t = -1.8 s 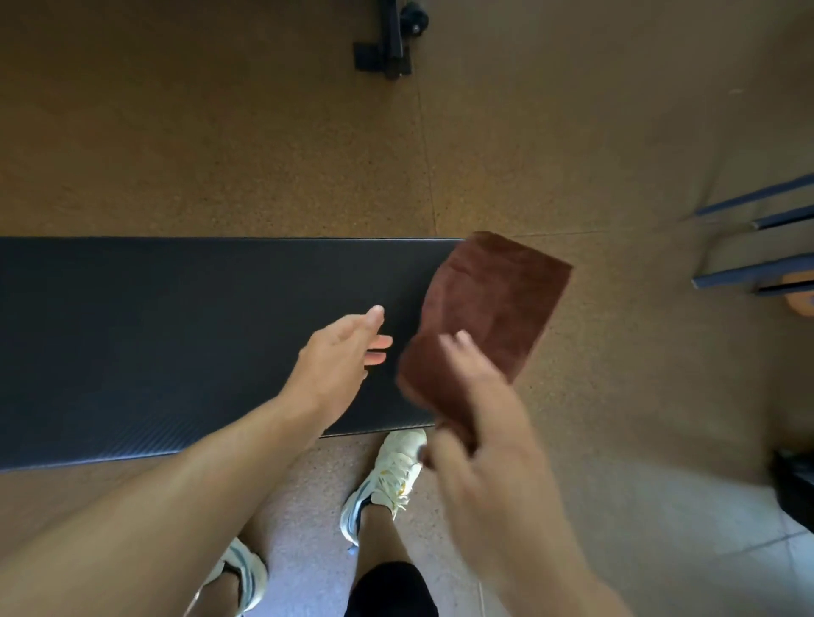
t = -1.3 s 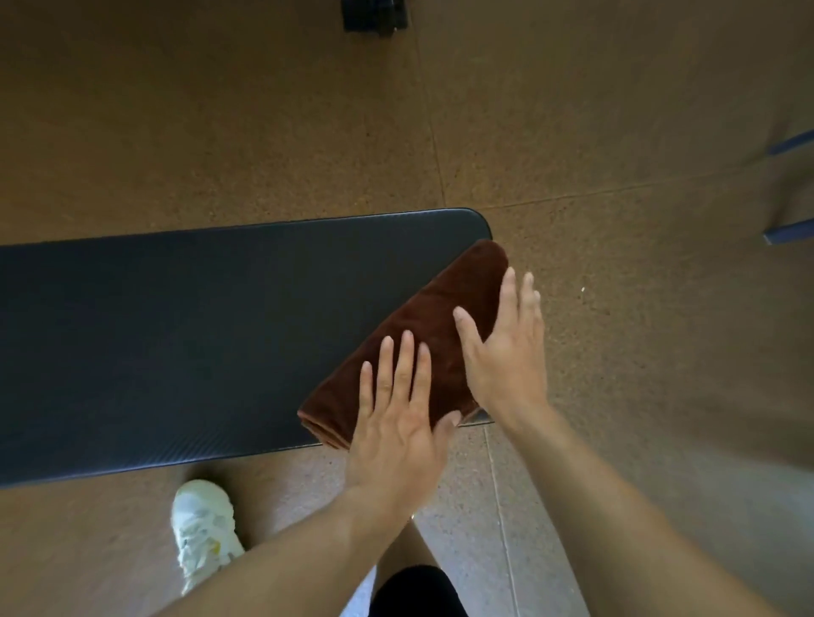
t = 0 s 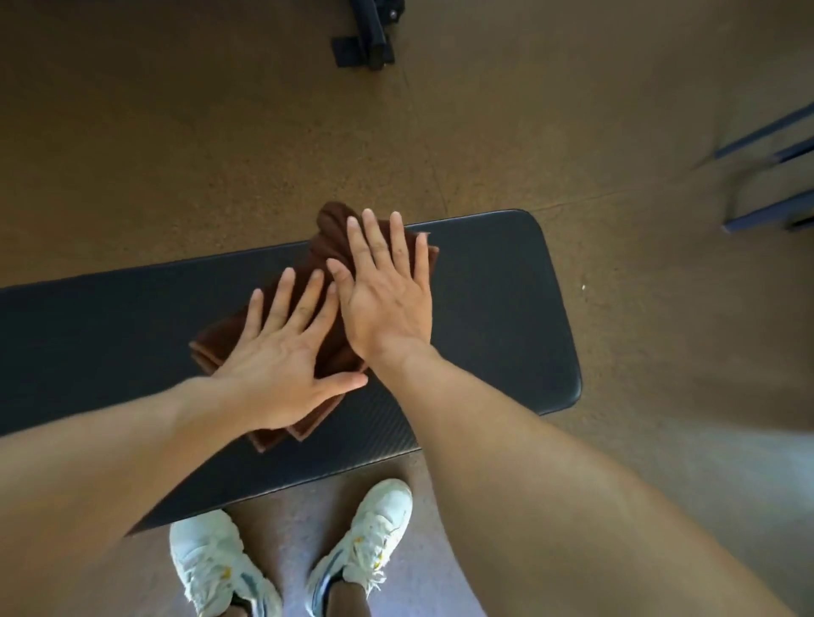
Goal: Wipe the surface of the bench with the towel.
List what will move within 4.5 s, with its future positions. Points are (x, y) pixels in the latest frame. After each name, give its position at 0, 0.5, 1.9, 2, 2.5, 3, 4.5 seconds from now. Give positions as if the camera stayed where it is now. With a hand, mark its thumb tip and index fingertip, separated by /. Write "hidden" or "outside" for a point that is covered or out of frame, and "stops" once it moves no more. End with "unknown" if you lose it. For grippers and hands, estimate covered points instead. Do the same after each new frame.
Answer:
brown towel: (324, 318) (499, 369) outside (72, 362) (205, 404) outside outside
left hand: (371, 371)/(333, 274) (546, 451)/(543, 364) (1, 418)/outside (65, 396)/(53, 309) (166, 458)/(188, 384) outside outside
right hand: (341, 259)/(358, 218) (554, 354)/(586, 326) outside/(31, 264) (58, 302)/(107, 250) (220, 388)/(271, 350) outside outside

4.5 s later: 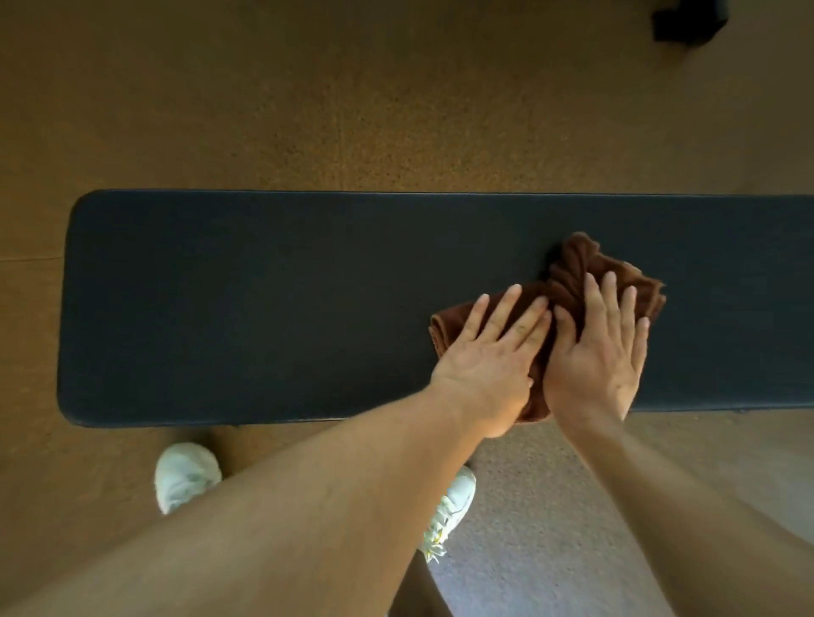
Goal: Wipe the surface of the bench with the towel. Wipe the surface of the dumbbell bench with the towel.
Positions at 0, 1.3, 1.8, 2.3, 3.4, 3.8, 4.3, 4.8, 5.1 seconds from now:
brown towel: (551, 321) (91, 268) (317, 267) (383, 348) hidden hidden hidden hidden hidden
left hand: (534, 369)/(547, 302) (99, 293)/(51, 228) (326, 307)/(309, 237) (369, 429)/(372, 355) unknown
right hand: (569, 307)/(596, 275) (75, 221)/(88, 187) (329, 236)/(340, 197) (398, 358)/(415, 321) unknown

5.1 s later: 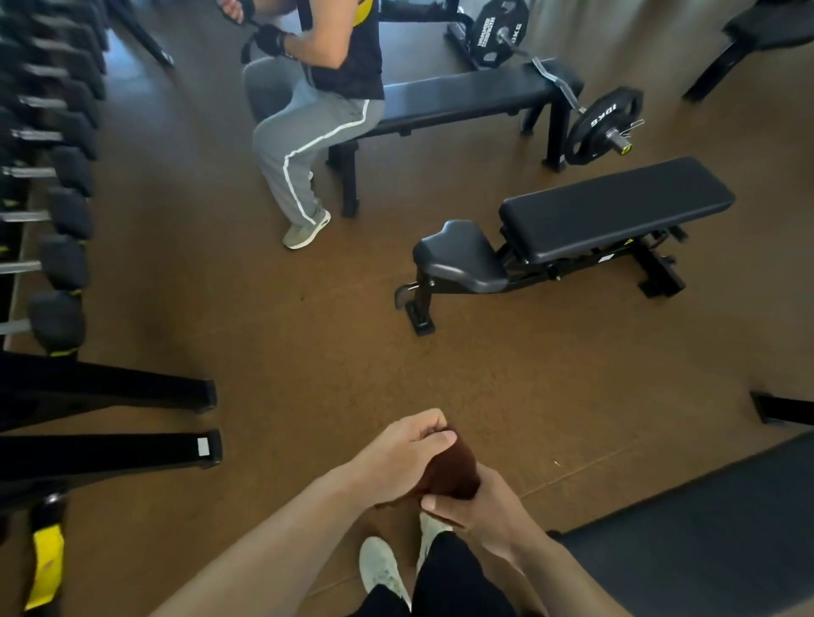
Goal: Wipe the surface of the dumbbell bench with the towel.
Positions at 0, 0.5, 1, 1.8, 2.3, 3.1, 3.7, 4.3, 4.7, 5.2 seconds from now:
brown towel: (445, 468) (469, 343) (494, 265) (474, 247) (465, 238) (472, 231) (468, 228) (427, 243) (480, 260) (473, 258)
left hand: (451, 429)/(443, 452) (480, 300)/(479, 314) (450, 255)/(443, 245) (438, 223)/(426, 227) (431, 225)/(429, 231) (430, 228)/(427, 234) (428, 218)/(420, 222) (380, 239)/(374, 245) (443, 223)/(430, 225) (445, 224)/(434, 239)
right hand: (416, 504)/(426, 471) (461, 356)/(459, 349) (510, 269)/(494, 259) (464, 236)/(482, 236) (448, 238)/(466, 230) (462, 223)/(475, 218) (462, 209)/(467, 212) (408, 247)/(406, 243) (473, 245)/(488, 247) (466, 247)/(480, 245)

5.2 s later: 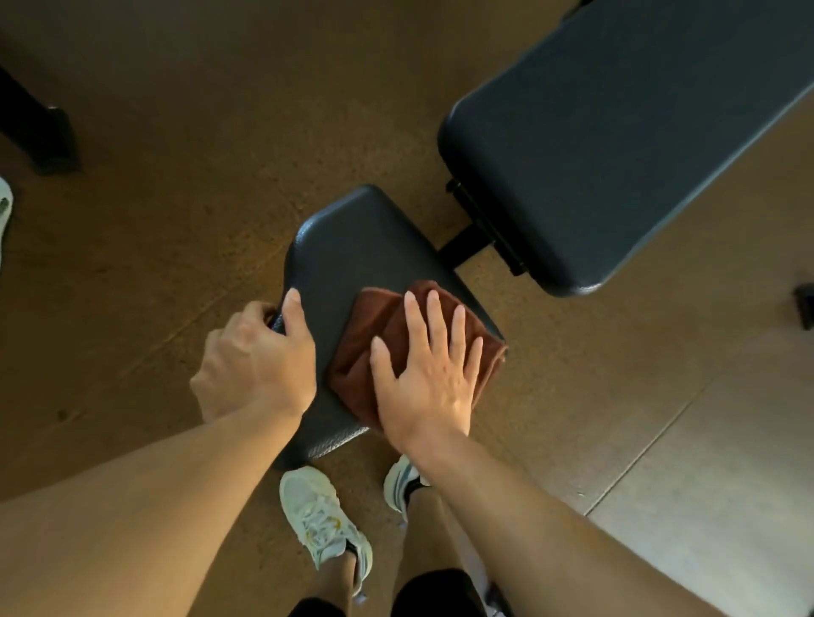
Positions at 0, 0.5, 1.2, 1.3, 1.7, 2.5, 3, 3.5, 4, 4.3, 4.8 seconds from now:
brown towel: (413, 356) (446, 393) (335, 225) (327, 234) (265, 377) (488, 403) (571, 184) (543, 89) (580, 214) (504, 122) (571, 165)
left hand: (293, 287)/(278, 315) (297, 288)/(279, 303) (273, 285)/(215, 263) (255, 287)/(193, 263) (126, 436)/(100, 443) (420, 410)/(373, 317) (482, 396)/(427, 263) (475, 399)/(426, 266) (478, 400)/(430, 259) (487, 386)/(432, 257) (596, 232)/(526, 212)
right hand: (383, 331)/(417, 289) (476, 368)/(505, 382) (290, 181)/(311, 193) (267, 202)/(288, 204) (193, 427)/(206, 393) (524, 364)/(528, 372) (511, 189)/(544, 127) (490, 110)/(482, 53) (579, 280)/(530, 242) (466, 165)/(431, 105) (547, 194)/(514, 148)

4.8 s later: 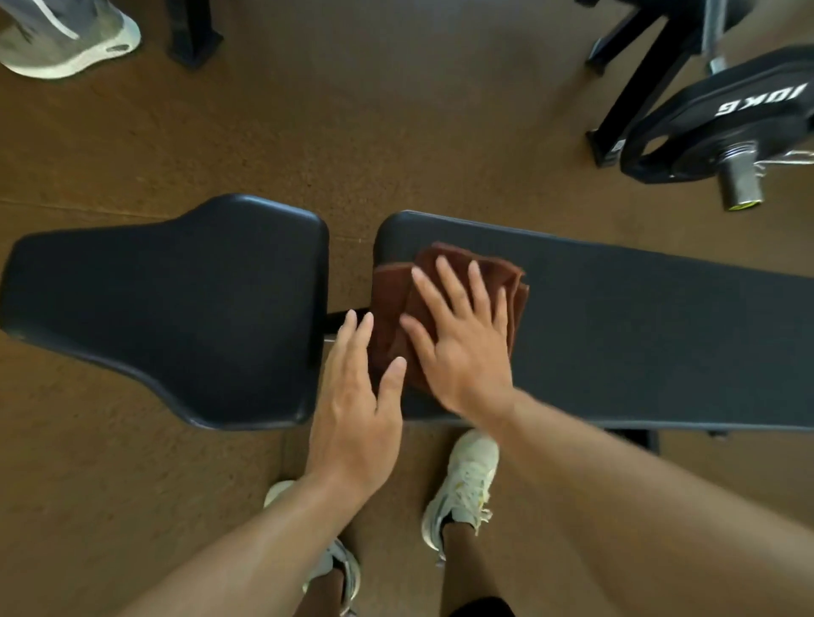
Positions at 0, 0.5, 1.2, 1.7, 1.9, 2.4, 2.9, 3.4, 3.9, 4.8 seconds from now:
brown towel: (445, 312) (559, 372) (584, 276) (579, 356) (538, 264) (563, 402) (645, 297) (657, 280) (685, 292) (745, 378)
left hand: (400, 358)/(370, 305) (495, 398)/(487, 290) (517, 407)/(488, 284) (530, 401)/(500, 284) (480, 393)/(441, 318) (485, 410)/(457, 340) (585, 409)/(579, 311) (570, 418)/(557, 317) (560, 397)/(559, 315) (708, 423)/(689, 303)
right hand: (410, 315)/(419, 268) (531, 372)/(547, 330) (556, 274)/(556, 234) (550, 375)/(550, 320) (501, 254)/(529, 217) (542, 434)/(537, 387) (616, 301)/(633, 263) (634, 267)/(640, 232) (670, 292)/(667, 255) (730, 401)/(725, 362)

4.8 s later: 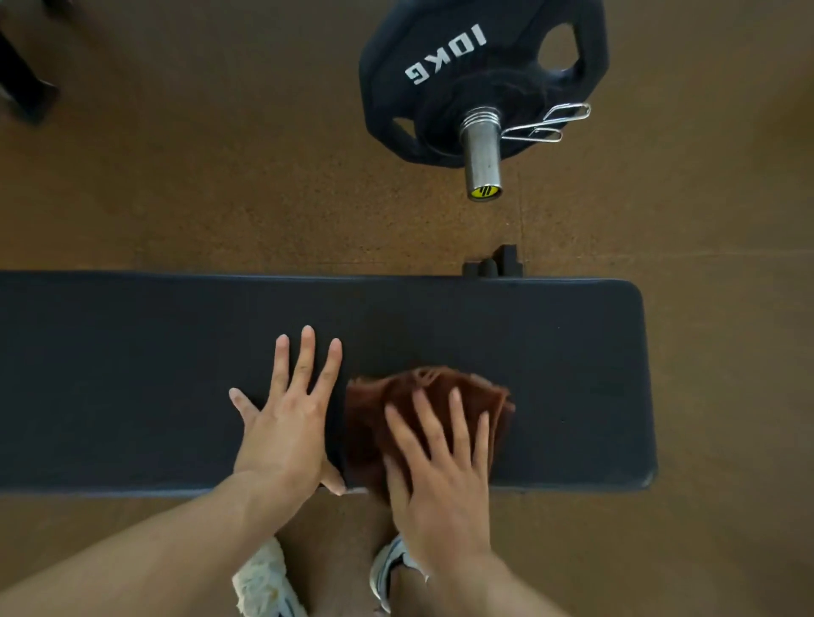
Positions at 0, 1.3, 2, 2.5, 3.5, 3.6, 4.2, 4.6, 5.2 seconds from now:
brown towel: (424, 426) (274, 418) (541, 434) (595, 290) (643, 437) (617, 472) (493, 304) (636, 375) (558, 346)
left hand: (349, 488)/(325, 338) (205, 503)/(187, 459) (463, 439)/(463, 344) (547, 424)/(532, 301) (551, 431)/(535, 304) (554, 427)/(537, 309) (470, 377)/(469, 310) (493, 374)/(489, 313) (293, 434)/(278, 381)
right hand: (392, 458)/(394, 406) (244, 461)/(240, 405) (501, 458)/(521, 401) (590, 287)/(603, 255) (636, 448)/(670, 419) (562, 490)/(592, 443) (476, 313)/(477, 269) (643, 368)/(670, 342) (510, 327)/(555, 298)

